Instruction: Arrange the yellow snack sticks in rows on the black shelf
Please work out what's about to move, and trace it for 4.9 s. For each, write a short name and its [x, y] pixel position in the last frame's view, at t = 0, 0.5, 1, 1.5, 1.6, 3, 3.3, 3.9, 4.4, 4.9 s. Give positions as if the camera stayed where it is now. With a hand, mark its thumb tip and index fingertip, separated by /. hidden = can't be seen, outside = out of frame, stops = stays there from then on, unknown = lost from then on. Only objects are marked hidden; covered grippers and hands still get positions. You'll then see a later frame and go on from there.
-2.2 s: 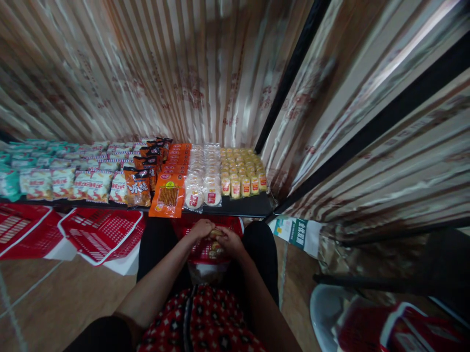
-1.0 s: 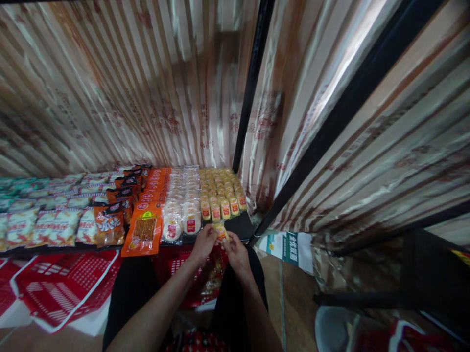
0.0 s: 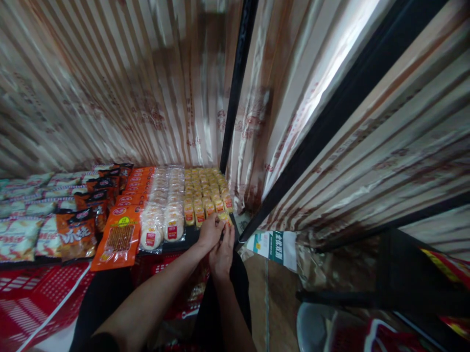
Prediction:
yellow snack pack with red label: [224, 217] [230, 208] [231, 207] [229, 206] stops
left hand: [223, 221]/[223, 222] [231, 215]/[232, 215] [229, 213]/[231, 211] [225, 214]/[227, 209] [224, 214]/[227, 212] [225, 214]/[227, 213] [224, 214]/[227, 213] [223, 215]/[223, 207] [221, 216]/[218, 201] [222, 217]/[220, 201]
right hand: [219, 239]/[227, 225] [217, 232]/[229, 218] [222, 229]/[230, 215] [219, 226]/[229, 214] [218, 226]/[228, 214] [221, 225]/[223, 214] [222, 224]/[222, 213] [226, 216]/[232, 205] [224, 218]/[228, 206] [224, 219]/[228, 207]

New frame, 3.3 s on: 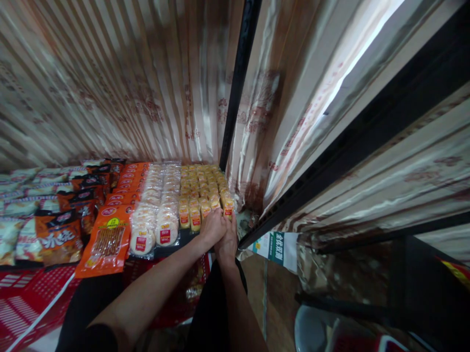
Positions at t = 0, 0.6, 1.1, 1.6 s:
left hand: [222, 217]/[225, 215] [221, 218]/[221, 208] [219, 219]/[216, 202] [220, 220]/[218, 203]
right hand: [219, 227]/[220, 214] [224, 219]/[231, 207] [221, 221]/[227, 207] [222, 221]/[227, 208]

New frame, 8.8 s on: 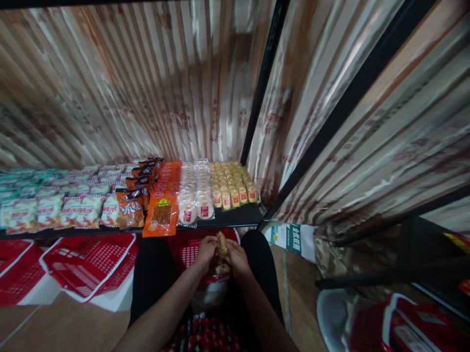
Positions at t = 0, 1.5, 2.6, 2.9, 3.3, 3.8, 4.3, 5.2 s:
yellow snack pack with red label: [222, 245] [222, 237] [223, 221] [222, 213] [221, 209] [221, 205] stops
left hand: [219, 242]/[218, 240] [222, 238]/[224, 236] [216, 224]/[217, 218] [217, 219]/[217, 211] [218, 218]/[216, 209] [219, 217]/[217, 206] [217, 215]/[219, 209] [227, 220]/[225, 209]

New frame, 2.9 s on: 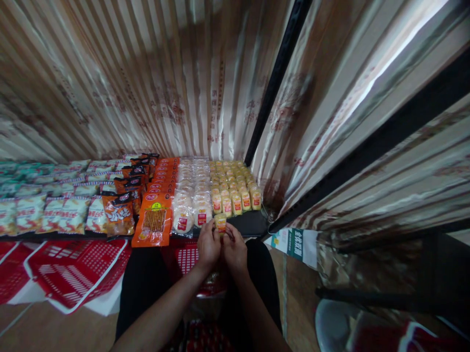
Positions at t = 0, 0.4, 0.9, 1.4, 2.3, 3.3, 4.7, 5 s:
yellow snack pack with red label: [220, 224] [220, 219] [220, 214] [218, 212] [219, 210] [219, 210] [220, 217] [220, 217]
left hand: [215, 231]/[216, 220] [216, 229]/[214, 217] [217, 228]/[215, 215] [216, 226]/[217, 218] [226, 232]/[224, 218] [222, 230]/[224, 219] [216, 184]/[214, 172] [200, 181]/[199, 174]
right hand: [226, 235]/[225, 225] [226, 229]/[225, 219] [225, 225]/[225, 215] [224, 223]/[223, 215] [230, 222]/[224, 211] [235, 223]/[227, 214] [213, 170]/[213, 164] [202, 173]/[202, 168]

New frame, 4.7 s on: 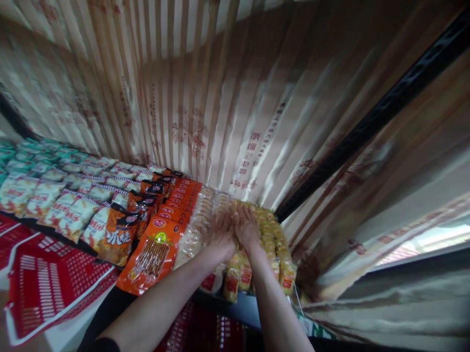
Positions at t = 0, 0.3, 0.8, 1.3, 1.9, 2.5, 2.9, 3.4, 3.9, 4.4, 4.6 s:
left hand: [236, 235]/[237, 217] [217, 223]/[218, 212] [213, 217]/[213, 206] [208, 228]/[208, 212] [191, 275]/[197, 257] [191, 268]/[198, 249] [191, 271]/[198, 253] [230, 290]/[235, 270] [263, 252]/[260, 235] [262, 222]/[259, 212] [261, 224]/[259, 214]
right hand: [237, 215]/[237, 207] [221, 213]/[223, 206] [217, 207]/[219, 200] [218, 216]/[222, 205] [201, 271]/[206, 251] [201, 265]/[204, 246] [201, 267]/[203, 249] [248, 282]/[255, 263] [276, 244]/[281, 235] [268, 218]/[269, 210] [267, 220]/[267, 214]

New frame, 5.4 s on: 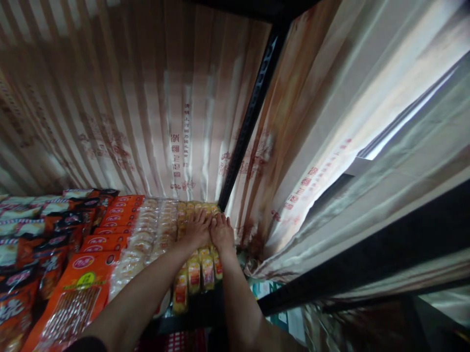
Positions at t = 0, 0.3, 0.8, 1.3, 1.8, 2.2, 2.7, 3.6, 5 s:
left hand: [211, 228]/[213, 216] [215, 229]/[214, 220] [223, 251]/[222, 237] [225, 248]/[222, 232] [222, 251]/[222, 235] [224, 251]/[222, 235] [223, 251]/[223, 235] [190, 346]/[196, 312] [188, 335]/[192, 308]
right hand: [216, 219]/[215, 215] [228, 222]/[229, 218] [228, 249]/[229, 238] [233, 235]/[231, 229] [230, 232]/[226, 227] [229, 228]/[226, 223] [230, 228]/[226, 224] [220, 295]/[226, 271] [223, 290]/[223, 270]

